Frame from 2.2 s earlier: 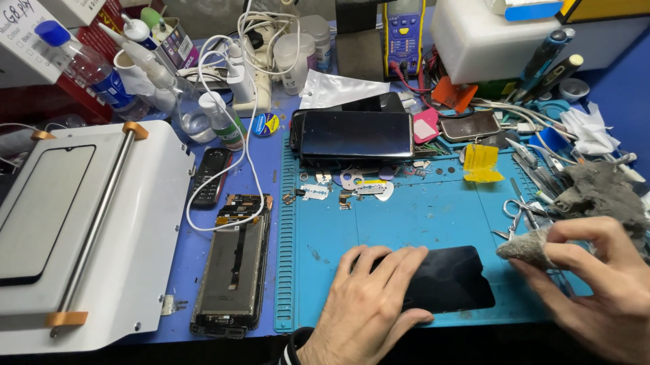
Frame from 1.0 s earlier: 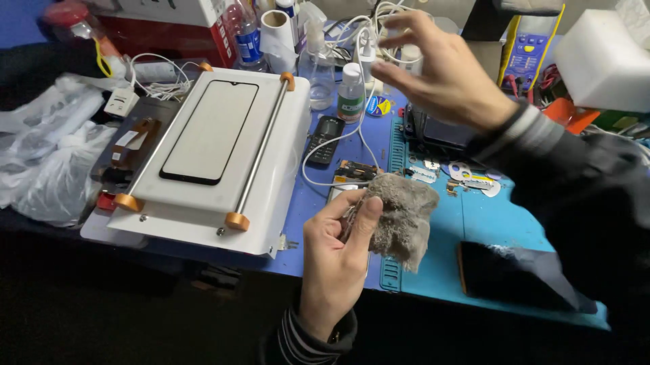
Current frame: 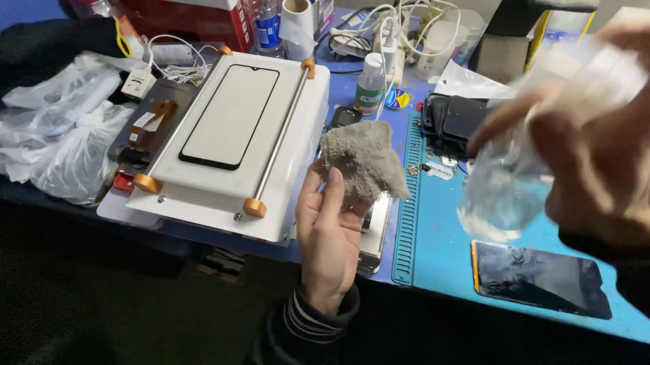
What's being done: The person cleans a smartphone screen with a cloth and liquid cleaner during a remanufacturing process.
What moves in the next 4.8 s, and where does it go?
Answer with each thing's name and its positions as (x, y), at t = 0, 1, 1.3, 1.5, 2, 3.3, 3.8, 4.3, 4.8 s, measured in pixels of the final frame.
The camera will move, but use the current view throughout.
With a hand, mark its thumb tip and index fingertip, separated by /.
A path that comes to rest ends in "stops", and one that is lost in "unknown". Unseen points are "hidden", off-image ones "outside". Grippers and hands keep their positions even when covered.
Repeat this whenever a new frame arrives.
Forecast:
grey cleaning cloth: (364, 162) (342, 165) (336, 164) (340, 161) (380, 173) (579, 294) (559, 324) outside (606, 303)
clear spray bottle: (518, 167) (383, 78) (362, 64) (351, 57) (337, 68) (337, 68) (337, 68) (337, 68) hidden
black phone screen with orange edge: (539, 280) (539, 280) (539, 280) (539, 280) (539, 280) (539, 280) (539, 280) (539, 280) (582, 222)
left hand: (333, 170)/(346, 148) (322, 183)/(325, 161) (312, 184)/(316, 162) (315, 182)/(318, 161) (354, 187)/(361, 166) (562, 302)/(555, 285) (568, 319)/(584, 301) (595, 341)/(618, 315) (583, 339)/(605, 313)

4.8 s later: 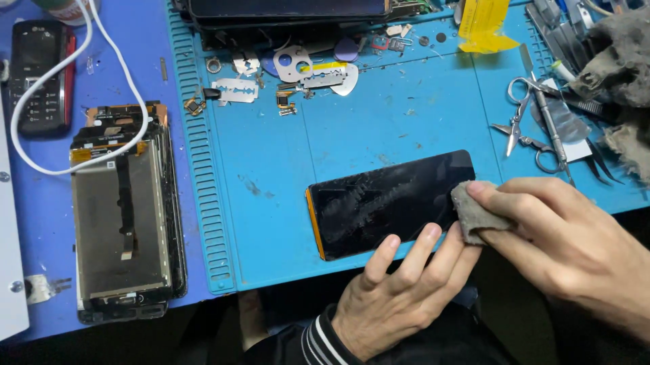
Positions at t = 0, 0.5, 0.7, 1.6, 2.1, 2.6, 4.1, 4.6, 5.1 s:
grey cleaning cloth: (475, 211) (449, 175) (468, 186) (418, 202) (412, 199) (405, 191) (458, 178) (420, 181) (385, 189)
black phone screen with orange edge: (393, 205) (391, 206) (397, 208) (393, 208) (385, 213) (386, 207) (399, 216) (395, 211) (371, 218)
left hand: (449, 273)/(470, 238) (444, 270)/(462, 238) (443, 270)/(462, 238) (438, 273)/(455, 248) (439, 279)/(453, 250) (442, 279)/(456, 249) (442, 275)/(458, 245) (437, 280)/(453, 249) (440, 283)/(454, 251)
right hand: (507, 243)/(485, 213) (491, 228)/(464, 195) (497, 229)/(470, 194) (476, 233)/(442, 201) (471, 233)/(434, 201) (460, 232)/(423, 199) (491, 210)/(451, 187) (467, 217)/(426, 185) (442, 223)/(406, 192)

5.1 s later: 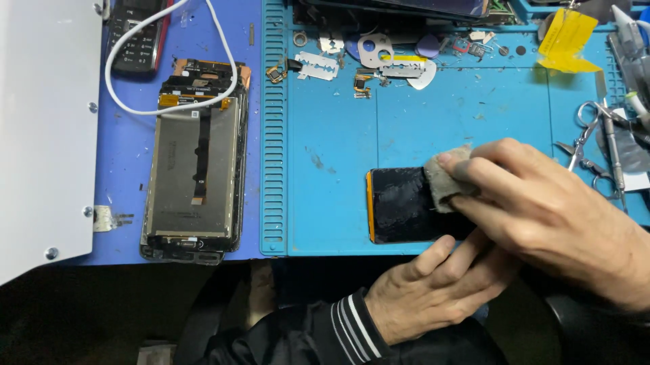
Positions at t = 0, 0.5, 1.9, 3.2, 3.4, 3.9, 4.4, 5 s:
grey cleaning cloth: (447, 178) (445, 176) (423, 176) (452, 198) (457, 188) (454, 189) (449, 188) (470, 205)
black phone screen with orange edge: (421, 206) (422, 205) (406, 209) (422, 202) (426, 200) (426, 199) (421, 195) (441, 195)
left hand: (487, 281)/(510, 252) (482, 281)/(508, 254) (481, 287)/(506, 260) (472, 280)/(497, 256) (471, 276)/(498, 255) (473, 281)/(502, 259) (476, 281)/(501, 252) (475, 281)/(501, 260)
right hand: (502, 223)/(471, 185) (501, 217)/(466, 181) (482, 219)/(451, 184) (496, 238)/(458, 199) (489, 232)/(455, 194) (500, 242)/(463, 200) (495, 233)/(461, 200) (507, 248)/(467, 210)

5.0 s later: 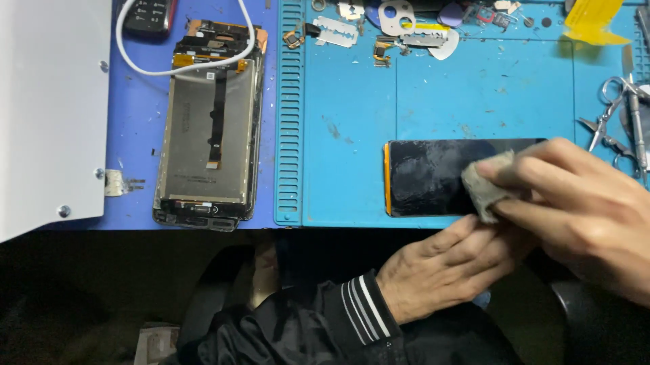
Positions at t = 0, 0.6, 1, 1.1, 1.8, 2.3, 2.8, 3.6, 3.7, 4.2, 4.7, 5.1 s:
grey cleaning cloth: (485, 186) (520, 180) (525, 175) (528, 171) (493, 182) (476, 191) (467, 184) (484, 174) (483, 174) (481, 183) (482, 186) (462, 188)
black phone screen with orange edge: (455, 177) (472, 179) (486, 174) (485, 174) (457, 181) (470, 171) (466, 175) (453, 179) (451, 180) (449, 180) (448, 179) (457, 168)
left hand: (485, 264)/(513, 243) (436, 234)/(427, 200) (456, 239)/(444, 202) (451, 232)/(444, 201) (441, 226)/(412, 190) (433, 217)/(416, 184) (431, 217)/(416, 187) (429, 217)/(414, 185) (429, 216)/(415, 186) (425, 215)/(408, 201) (425, 214)/(398, 221) (423, 213)/(397, 225)
right hand: (521, 229)/(482, 190) (552, 218)/(537, 189) (506, 218)/(530, 193) (504, 201)/(521, 183) (525, 210)/(502, 192) (516, 221)/(483, 191) (509, 214)/(482, 186) (515, 202)/(485, 179) (517, 200)/(483, 179) (511, 213)/(485, 192) (503, 221)/(476, 194) (515, 223)/(485, 200)

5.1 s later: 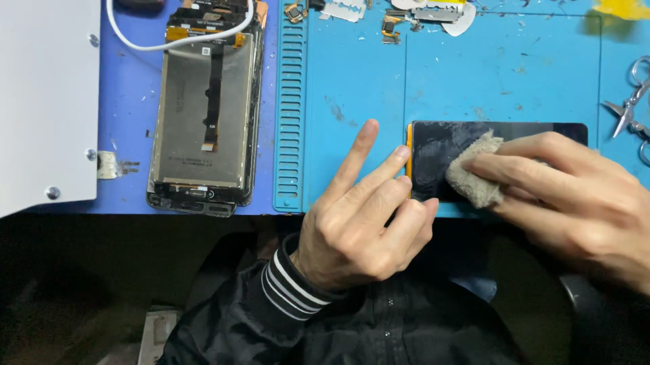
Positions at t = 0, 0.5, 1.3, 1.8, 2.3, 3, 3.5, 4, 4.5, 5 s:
grey cleaning cloth: (473, 171) (464, 170) (475, 155) (467, 143) (464, 135) (460, 141) (470, 144) (500, 140) (487, 123) (452, 123)
black phone screen with orange edge: (472, 150) (473, 148) (444, 159) (448, 164) (457, 168) (449, 170) (445, 163) (464, 160) (462, 164) (441, 169)
left hand: (431, 199)/(402, 211) (419, 203)/(401, 210) (421, 202)/(404, 206) (424, 200)/(404, 195) (424, 202)/(405, 196) (424, 201)/(406, 198) (424, 199)/(405, 195) (423, 199)/(406, 194) (424, 202)/(409, 193) (411, 197)/(398, 191)
right hand: (529, 211)/(499, 185) (518, 206)/(488, 184) (515, 186)/(480, 161) (507, 182)/(475, 147) (511, 170)/(478, 142) (506, 174)/(474, 148) (506, 186)/(469, 146) (524, 169)/(491, 143) (514, 171)/(487, 128) (490, 187)/(476, 144)

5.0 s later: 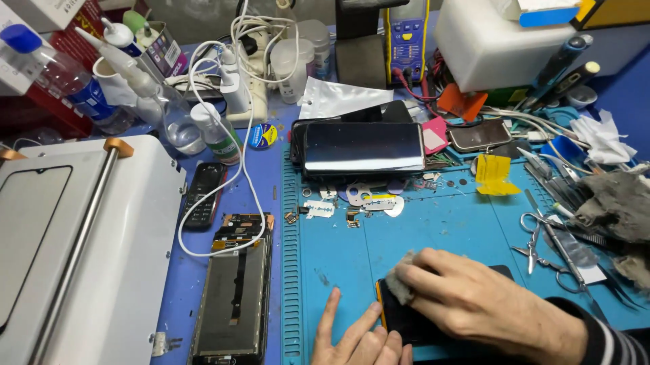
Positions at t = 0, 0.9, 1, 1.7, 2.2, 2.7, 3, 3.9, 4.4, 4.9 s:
grey cleaning cloth: (402, 279) (430, 272) (404, 275) (448, 311) (326, 342) (241, 340) (242, 319) (233, 288) (232, 302) (240, 335)
clear spray bottle: (175, 120) (175, 120) (175, 120) (175, 120) (175, 120) (175, 120) (177, 108) (374, 342) (354, 301) (152, 68)
black phone screen with orange edge: (416, 314) (417, 307) (419, 312) (419, 348) stops
left hand: (403, 343)/(389, 339) (400, 341)/(391, 333) (398, 339)/(390, 331) (399, 340)/(377, 314) outside/(310, 354) (212, 339)/(256, 329) (223, 306)/(244, 333) (207, 318)/(254, 291) (219, 316)/(238, 276) (237, 325)/(250, 307)
right hand: (443, 322)/(423, 291) (454, 314)/(433, 281) (437, 314)/(419, 284) (480, 330)/(470, 305) (360, 342)/(338, 310) (117, 90)/(153, 50) (124, 79)/(161, 69) (301, 323)/(314, 296) (278, 259)/(291, 219) (126, 39)/(125, 26)

